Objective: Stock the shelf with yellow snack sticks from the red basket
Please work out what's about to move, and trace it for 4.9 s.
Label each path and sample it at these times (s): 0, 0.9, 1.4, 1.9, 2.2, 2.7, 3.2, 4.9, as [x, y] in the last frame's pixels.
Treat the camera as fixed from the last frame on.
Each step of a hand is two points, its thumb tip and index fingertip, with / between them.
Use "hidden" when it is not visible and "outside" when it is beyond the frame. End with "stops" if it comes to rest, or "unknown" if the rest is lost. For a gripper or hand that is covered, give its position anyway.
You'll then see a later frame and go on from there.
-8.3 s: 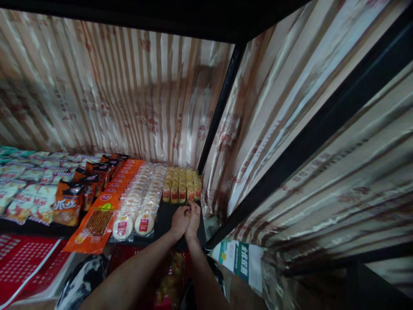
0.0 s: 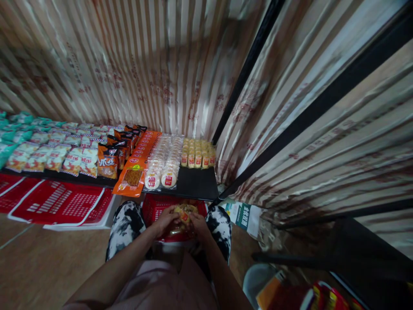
yellow snack stick packet with red label: [183, 215] [179, 221] [176, 221] [188, 210] [189, 201] [195, 188] [194, 174] [186, 161]
left hand: [183, 214]/[182, 212] [178, 213]/[178, 216] [174, 213]/[173, 216] [187, 205]/[185, 207] [188, 196]/[187, 199] [191, 184]/[191, 185] [190, 178]/[192, 175] [191, 170]/[192, 166]

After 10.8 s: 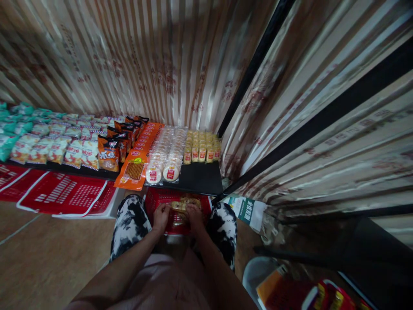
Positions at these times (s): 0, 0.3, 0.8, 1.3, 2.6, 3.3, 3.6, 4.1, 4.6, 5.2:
yellow snack stick packet with red label: [179, 206] [181, 207] [185, 209] [188, 209] [189, 208] [192, 205] [192, 202] [193, 195] [195, 184] [198, 174]
left hand: [169, 207]/[171, 209] [170, 206]/[173, 207] [173, 205]/[177, 206] [177, 206]/[180, 205] [185, 197]/[183, 199] [184, 203]/[184, 198] [187, 205]/[185, 199] [191, 204]/[187, 195] [194, 194]/[190, 188] [191, 183]/[194, 176]

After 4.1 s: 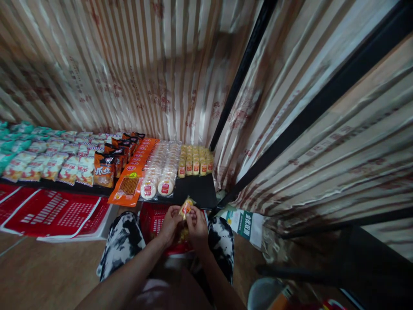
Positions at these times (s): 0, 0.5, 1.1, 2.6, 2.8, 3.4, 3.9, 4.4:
yellow snack stick packet with red label: [186, 209] [188, 198] [191, 187] [190, 171] stops
left hand: [184, 218]/[181, 210] [187, 208]/[184, 201] [185, 197]/[187, 189] [190, 179]/[187, 175] [190, 179]/[187, 176] [190, 179]/[188, 177] [189, 181]/[189, 179] [188, 187]/[190, 186]
right hand: [189, 215]/[189, 207] [189, 204]/[190, 197] [193, 193]/[193, 186] [193, 179]/[190, 171] [192, 179]/[189, 171] [192, 179]/[190, 171] [192, 180]/[190, 173] [190, 189]/[187, 182]

